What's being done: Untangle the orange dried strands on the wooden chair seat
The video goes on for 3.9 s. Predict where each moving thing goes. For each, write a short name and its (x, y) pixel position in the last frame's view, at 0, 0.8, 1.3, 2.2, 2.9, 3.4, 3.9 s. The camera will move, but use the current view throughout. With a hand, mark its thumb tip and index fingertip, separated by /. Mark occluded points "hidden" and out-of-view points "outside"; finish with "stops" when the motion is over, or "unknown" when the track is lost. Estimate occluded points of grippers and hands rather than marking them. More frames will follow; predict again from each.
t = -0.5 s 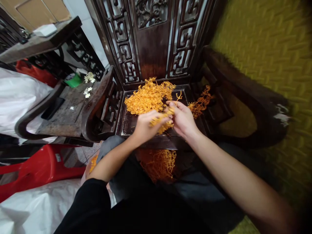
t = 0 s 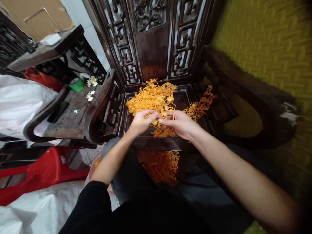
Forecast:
orange branching sprig: (165, 120) (207, 89) (163, 127) (180, 101) (194, 98) (165, 123) (166, 131)
left hand: (160, 114)/(159, 115) (148, 109)/(149, 118) (161, 116)/(161, 119) (154, 113)/(150, 114) (147, 109)/(145, 119) (152, 106)/(146, 114) (156, 114)/(152, 115)
right hand: (157, 122)/(161, 120) (184, 96)/(191, 99) (156, 122)/(162, 120) (182, 98)/(185, 100) (188, 94)/(192, 101) (159, 117)/(168, 121) (156, 125)/(166, 129)

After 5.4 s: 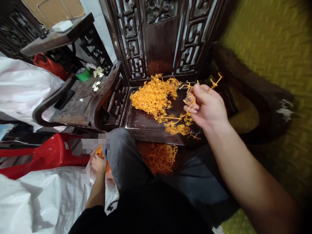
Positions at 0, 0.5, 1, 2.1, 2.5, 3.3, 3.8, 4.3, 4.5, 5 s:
orange branching sprig: (188, 110) (189, 113) (176, 103) (160, 109) (166, 113) (168, 114) (171, 105) (166, 109) (168, 108) (177, 103)
left hand: (104, 156)/(102, 155) (127, 145)/(128, 138) (174, 107)/(171, 106) (160, 102)/(158, 101) (164, 106)/(164, 108) (161, 113)/(157, 113) (153, 102)/(155, 100) (172, 110)/(166, 104) (169, 107)/(166, 107) (155, 95)/(153, 100)
right hand: (194, 84)/(201, 95) (203, 76)/(198, 88) unknown

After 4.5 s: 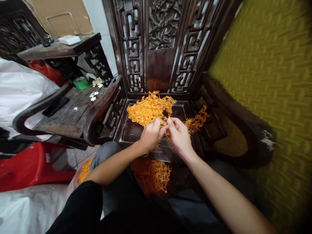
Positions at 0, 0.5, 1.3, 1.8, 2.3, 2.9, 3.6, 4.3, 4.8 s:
orange branching sprig: (166, 127) (175, 123) (175, 123) (169, 126) (160, 140) (189, 121) (168, 126) (172, 123) (161, 135)
left hand: (168, 126)/(164, 125) (155, 115)/(152, 119) (160, 126)/(158, 129) (153, 116)/(154, 119) (168, 137)/(166, 134) (142, 110)/(138, 118) (171, 134)/(167, 133) (148, 113)/(143, 116) (161, 130)/(160, 131)
right hand: (168, 119)/(166, 124) (193, 108)/(188, 115) (187, 112)/(184, 115) (177, 116)/(173, 117) (163, 128)/(159, 128) (200, 109)/(192, 114) (173, 116)/(170, 120) (186, 110)/(184, 115) (169, 119)/(168, 123)

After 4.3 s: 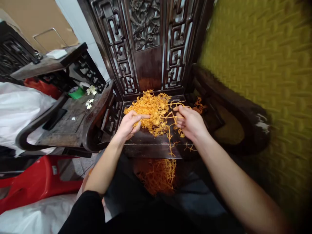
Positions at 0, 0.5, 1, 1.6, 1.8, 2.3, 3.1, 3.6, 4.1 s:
orange branching sprig: (167, 120) (158, 134) (154, 131) (163, 130) (161, 132) (154, 129) (162, 131) (156, 130) (156, 134)
left hand: (141, 115)/(137, 118) (156, 129)/(156, 130) (148, 118)/(148, 120) (145, 116)/(150, 113) (159, 128)/(160, 123) (153, 117)/(149, 128) (154, 120)/(157, 118) (155, 117)/(158, 121) (155, 117)/(155, 125)
right hand: (178, 106)/(177, 111) (163, 117)/(163, 121) (158, 120)/(157, 123) (173, 110)/(171, 113) (167, 114)/(166, 117) (153, 128)/(153, 124) (164, 116)/(161, 119) (157, 122)/(159, 124) (158, 119)/(159, 125)

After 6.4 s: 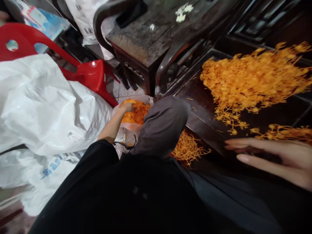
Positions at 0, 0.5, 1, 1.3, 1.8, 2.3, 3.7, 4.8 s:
orange branching sprig: (285, 133) (285, 133) (304, 136) (272, 125) (243, 110) (254, 104) (252, 132) (267, 116)

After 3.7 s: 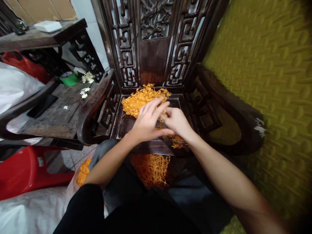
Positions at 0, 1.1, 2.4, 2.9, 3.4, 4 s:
orange branching sprig: (171, 131) (166, 121) (166, 115) (163, 112) (164, 114) (162, 115)
left hand: (173, 129)/(168, 102) (148, 111)/(146, 106) (141, 102)/(142, 102) (164, 116)/(161, 117) (158, 114)/(156, 116) (145, 109)/(147, 105)
right hand: (159, 114)/(166, 118) (171, 103)/(172, 109) (182, 99)/(175, 98) (161, 110)/(159, 110) (161, 107)/(162, 113) (173, 100)/(174, 106)

